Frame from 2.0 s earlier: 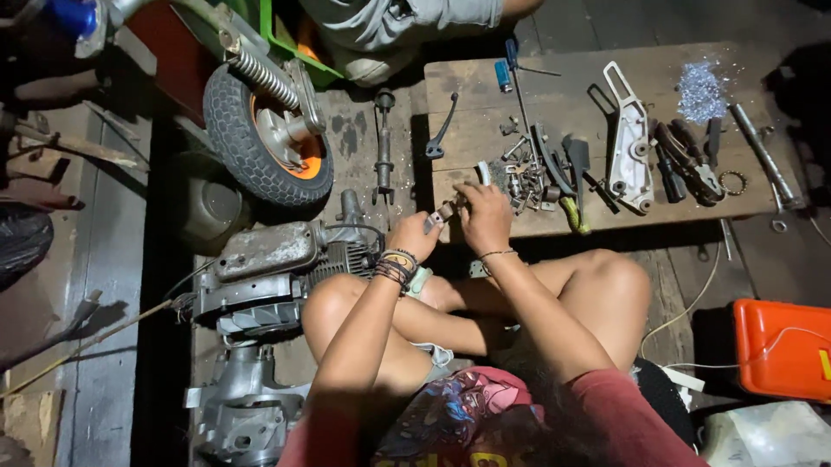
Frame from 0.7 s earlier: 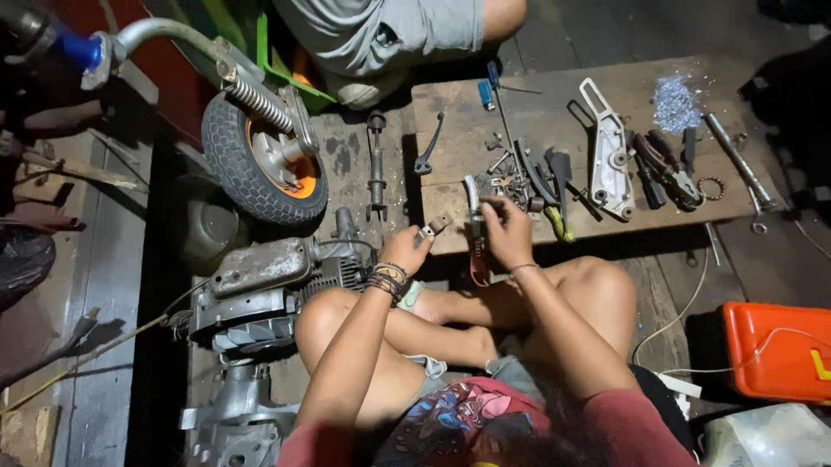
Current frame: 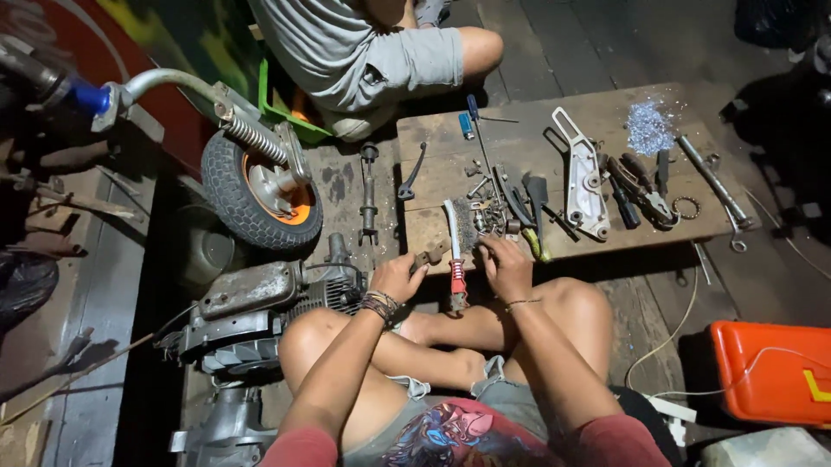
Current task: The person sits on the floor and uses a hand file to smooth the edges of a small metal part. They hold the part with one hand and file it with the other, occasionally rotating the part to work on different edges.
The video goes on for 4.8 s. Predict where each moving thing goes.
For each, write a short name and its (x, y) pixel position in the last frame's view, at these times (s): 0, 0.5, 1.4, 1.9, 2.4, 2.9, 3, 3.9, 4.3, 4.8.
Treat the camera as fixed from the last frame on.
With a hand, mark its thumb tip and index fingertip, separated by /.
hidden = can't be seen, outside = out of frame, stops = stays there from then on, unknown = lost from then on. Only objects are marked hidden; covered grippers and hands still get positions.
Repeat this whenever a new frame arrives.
small metal bracket: (430, 256) (428, 254) (431, 252) (432, 250) (431, 251) (430, 252) (430, 251) (429, 252) (414, 250) (404, 253)
thin dark hand file: (483, 241) (482, 243) (483, 242) (484, 243) (484, 242) (484, 243) (484, 243) (489, 240) (460, 245) (420, 241)
left hand: (425, 269)/(411, 270) (424, 266)/(411, 267) (424, 264)/(413, 265) (424, 267)/(413, 264) (424, 264)/(412, 266) (424, 266)/(413, 264) (424, 265)/(413, 265) (423, 265)/(413, 262) (412, 259)/(401, 250) (406, 261)/(399, 250)
right hand: (480, 247)/(478, 239) (483, 246)/(481, 240) (484, 246)/(482, 242) (484, 246)/(483, 243) (483, 246)/(483, 244) (485, 247)/(484, 243) (484, 248)/(485, 244) (492, 244)/(493, 242) (455, 247)/(455, 242) (421, 241)/(422, 240)

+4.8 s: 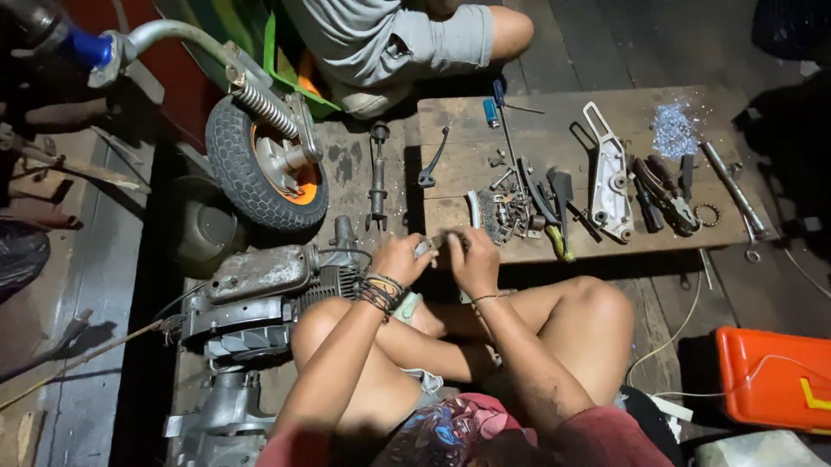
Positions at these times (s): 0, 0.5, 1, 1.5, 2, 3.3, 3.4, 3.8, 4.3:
thin dark hand file: (448, 235) (453, 229) (440, 243) (443, 235) (454, 226) (453, 218) (439, 233) (431, 236) (443, 231)
right hand: (450, 235)/(451, 234) (457, 232)/(453, 229) (448, 242)/(445, 237) (451, 228)/(446, 224) (462, 222)/(459, 219) (458, 218)/(454, 213) (443, 231)/(446, 232) (437, 235)/(434, 230) (448, 234)/(449, 231)

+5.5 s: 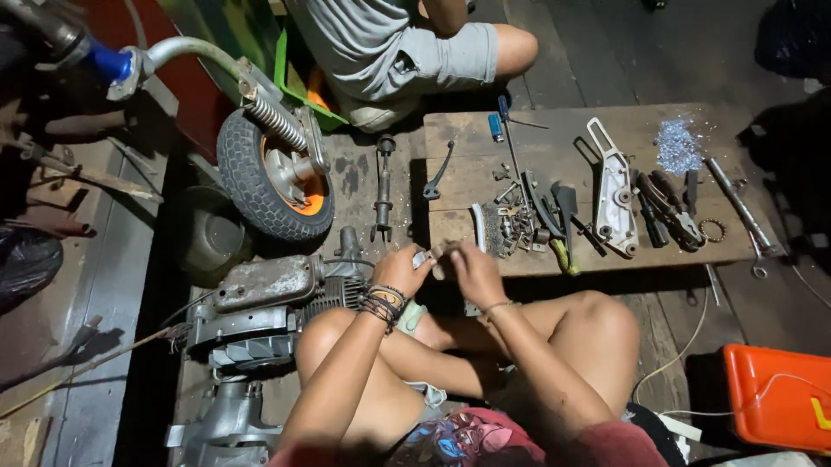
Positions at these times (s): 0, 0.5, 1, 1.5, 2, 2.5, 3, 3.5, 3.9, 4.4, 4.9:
right hand: (451, 252)/(447, 252) (463, 248)/(459, 246) (440, 257)/(439, 257) (459, 245)/(461, 256) (454, 255)/(459, 264) (446, 263)/(450, 267) (453, 254)/(452, 254) (448, 265)/(448, 265) (447, 260)/(444, 256) (465, 247)/(463, 248) (439, 264)/(443, 267)

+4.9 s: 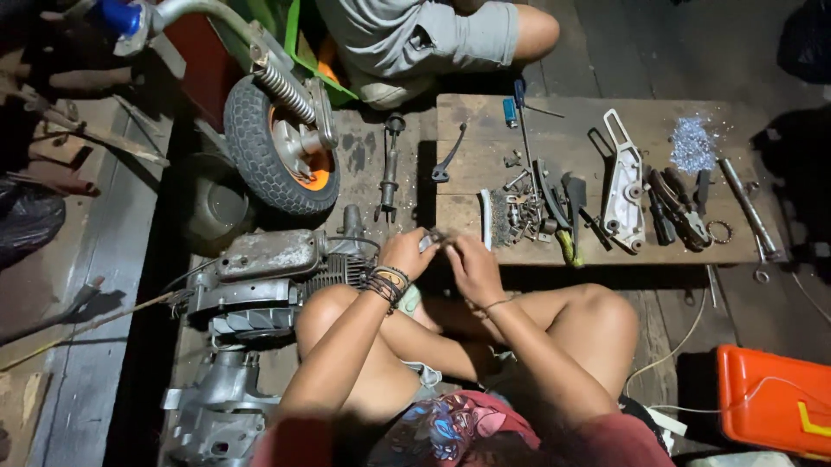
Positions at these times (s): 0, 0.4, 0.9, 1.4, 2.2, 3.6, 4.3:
small metal bracket: (431, 239) (434, 239) (436, 239) (436, 241) (453, 239) (451, 240) (450, 248)
thin dark hand file: (443, 243) (451, 236) (452, 243) (454, 242) (534, 212) (545, 197) (545, 197)
wire brush with red and white handle: (487, 224) (487, 224) (487, 224) (487, 224) (487, 224) (518, 223) (481, 224)
left hand: (437, 247)/(427, 240) (436, 246)/(430, 236) (438, 246)/(429, 239) (438, 248)/(431, 238) (447, 254)/(437, 237) (444, 254)/(435, 239) (457, 256)/(442, 247)
right hand: (446, 246)/(449, 250) (453, 234)/(452, 234) (460, 236)/(466, 242) (469, 239)/(474, 243) (529, 222)/(536, 213) (510, 264)/(524, 241) (463, 253)/(482, 233)

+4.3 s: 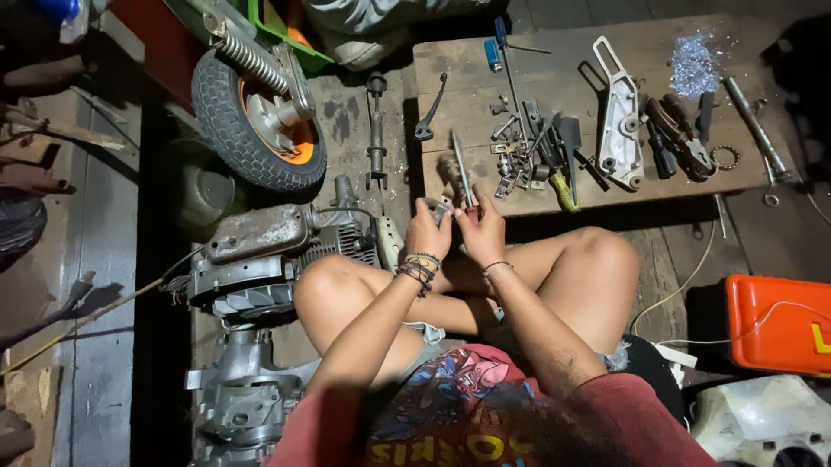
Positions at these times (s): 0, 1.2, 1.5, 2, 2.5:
small metal bracket: (440, 206) (436, 164) (417, 175) (428, 190) (422, 193)
wire brush with red and white handle: (464, 176) (471, 154) (467, 150) (474, 178) (455, 183)
left hand: (448, 213)/(432, 207) (437, 177)/(421, 154) (419, 172)/(418, 178) (411, 183)/(403, 196) (426, 190)/(408, 195)
right hand: (454, 210)/(472, 187) (475, 188)/(496, 147) (475, 186)/(484, 151) (483, 218)/(490, 190) (463, 230)/(461, 192)

